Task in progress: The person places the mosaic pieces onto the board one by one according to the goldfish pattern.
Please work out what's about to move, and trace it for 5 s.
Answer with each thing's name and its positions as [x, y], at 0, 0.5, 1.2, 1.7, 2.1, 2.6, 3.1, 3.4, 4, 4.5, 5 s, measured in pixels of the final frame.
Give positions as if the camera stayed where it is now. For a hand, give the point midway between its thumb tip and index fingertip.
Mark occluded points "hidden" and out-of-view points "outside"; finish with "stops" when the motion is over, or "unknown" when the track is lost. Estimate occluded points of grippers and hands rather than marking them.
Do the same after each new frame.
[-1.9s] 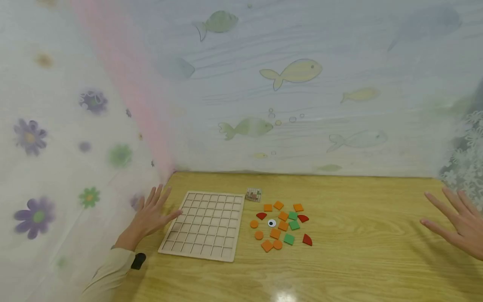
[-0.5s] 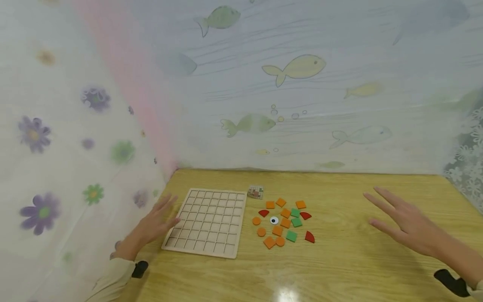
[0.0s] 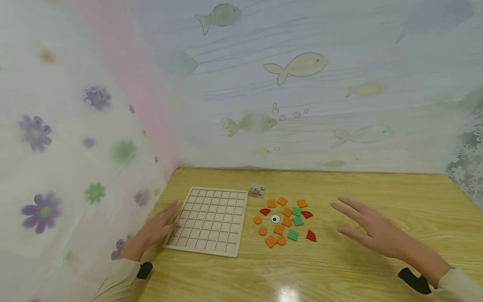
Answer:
orange rounded mosaic piece: [281, 240] [281, 240] [281, 240] [281, 242] [280, 241] [278, 238] [261, 228] [251, 223] [232, 217] [211, 214] [199, 208]
right hand: [333, 216] [298, 230] [279, 247] [277, 245] [275, 243] [273, 239] [257, 229] [246, 225] [227, 218] [207, 215] [194, 210]

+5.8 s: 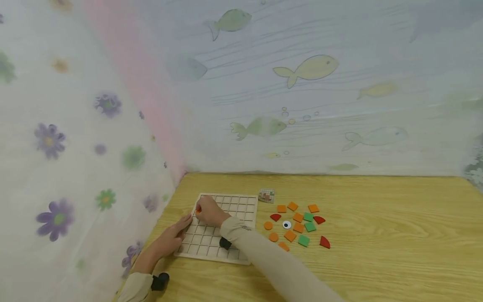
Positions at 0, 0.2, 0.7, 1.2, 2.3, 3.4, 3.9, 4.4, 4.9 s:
right hand: [197, 214] [196, 213] [197, 213] [197, 212] [246, 215] [263, 225] [259, 225] stops

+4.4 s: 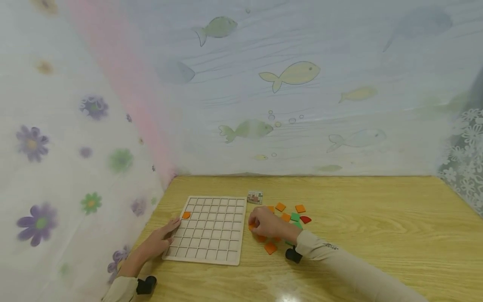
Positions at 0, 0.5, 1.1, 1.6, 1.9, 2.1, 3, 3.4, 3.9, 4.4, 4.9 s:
orange rounded mosaic piece: [252, 226] [248, 225] [232, 222] [213, 223] [204, 225] [200, 226] [180, 227] [177, 229] stops
right hand: [247, 227] [245, 227] [227, 223] [208, 225] [199, 227] [194, 227] [179, 232] [176, 234] [182, 232] [193, 232] [215, 226]

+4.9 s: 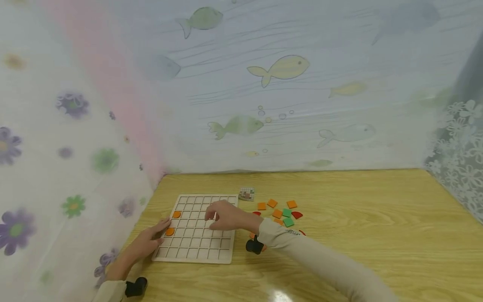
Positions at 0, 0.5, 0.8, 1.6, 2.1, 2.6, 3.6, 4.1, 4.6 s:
orange rounded mosaic piece: [252, 236] [252, 236] [252, 235] [253, 235] [253, 234] [249, 233] [221, 231] [209, 232] [196, 233]
right hand: [206, 225] [226, 229] [236, 234] [249, 236] [248, 235] [245, 232] [217, 233] [205, 233] [192, 234]

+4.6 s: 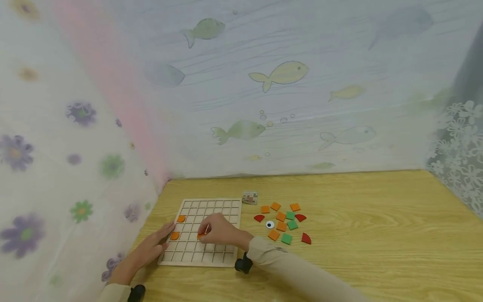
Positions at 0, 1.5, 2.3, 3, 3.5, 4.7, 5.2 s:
orange rounded mosaic piece: [201, 237] [180, 245] stops
right hand: [197, 239] [183, 248] [221, 252] [256, 232] [279, 224] [295, 217] [297, 217]

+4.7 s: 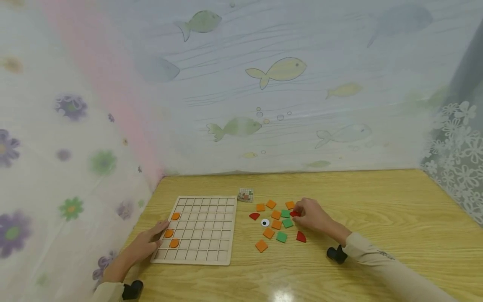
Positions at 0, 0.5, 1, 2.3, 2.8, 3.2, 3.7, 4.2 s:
red quarter-circle mosaic piece: [294, 214] [294, 214] [281, 213] [213, 213] [202, 214] [199, 213] [193, 216] [193, 217]
right hand: [290, 216] [292, 216] [278, 215] [210, 216] [197, 217] [196, 216] [192, 220] [195, 220]

